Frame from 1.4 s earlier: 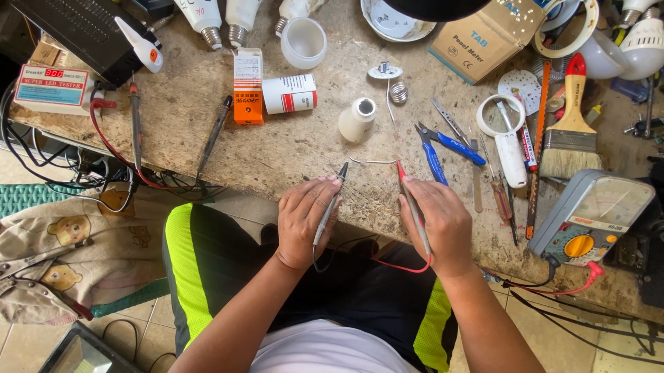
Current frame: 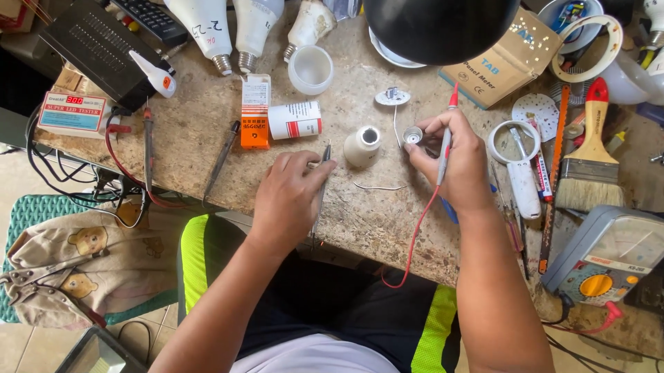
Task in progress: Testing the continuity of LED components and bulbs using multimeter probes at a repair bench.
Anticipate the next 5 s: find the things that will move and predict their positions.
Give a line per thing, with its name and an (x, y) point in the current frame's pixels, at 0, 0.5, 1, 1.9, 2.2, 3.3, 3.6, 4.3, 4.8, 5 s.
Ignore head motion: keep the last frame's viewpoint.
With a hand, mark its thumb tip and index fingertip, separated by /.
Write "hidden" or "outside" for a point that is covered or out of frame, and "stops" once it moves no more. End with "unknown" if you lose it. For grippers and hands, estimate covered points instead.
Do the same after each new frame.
grey multimeter probe with red tip: (447, 140) (438, 152) (419, 184) (433, 215) (441, 233) (444, 238) (450, 240) (437, 244) (482, 221) (481, 216)
short white wire: (379, 188) (379, 188) (377, 186) (386, 202) (392, 208) (388, 207) (380, 196) (384, 212) stops
metal bulb screw base: (413, 137) (409, 161) stops
left hand: (312, 180)/(333, 169) (375, 186)/(370, 185) (360, 195)/(361, 190) (379, 192)/(380, 190) (378, 191)/(378, 192) (360, 190)/(363, 195) (353, 183)/(354, 188) (361, 193)/(362, 199) (379, 191)/(377, 196) (378, 186)/(379, 189)
right hand: (409, 148)/(432, 135) (418, 175)/(424, 153) (405, 195)/(412, 192) (397, 212)/(421, 222) (400, 223)/(430, 234) (407, 216)/(430, 240) (409, 220)/(433, 233) (402, 223)/(423, 243) (463, 209)/(469, 200) (482, 220)/(477, 191)

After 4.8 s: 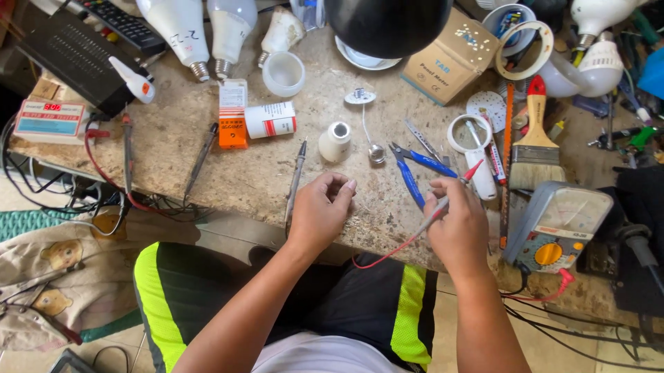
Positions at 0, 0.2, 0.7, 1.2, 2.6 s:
grey multimeter probe with red tip: (444, 203) (443, 199) (431, 220) stops
white plastic bulb housing: (334, 142) (334, 142) (336, 142) (347, 128) (336, 158)
wooden paintbrush with red handle tip: (535, 138) (535, 138) (535, 133) (609, 79) (534, 124)
left hand: (351, 182)/(350, 187) (350, 177)/(351, 181) (353, 153)/(325, 121) (371, 133)/(352, 105) (351, 173)/(343, 143)
right hand: (427, 194)/(432, 185) (445, 203)/(438, 177) (510, 122)/(550, 130) (602, 69)/(623, 81) (551, 133)/(529, 99)

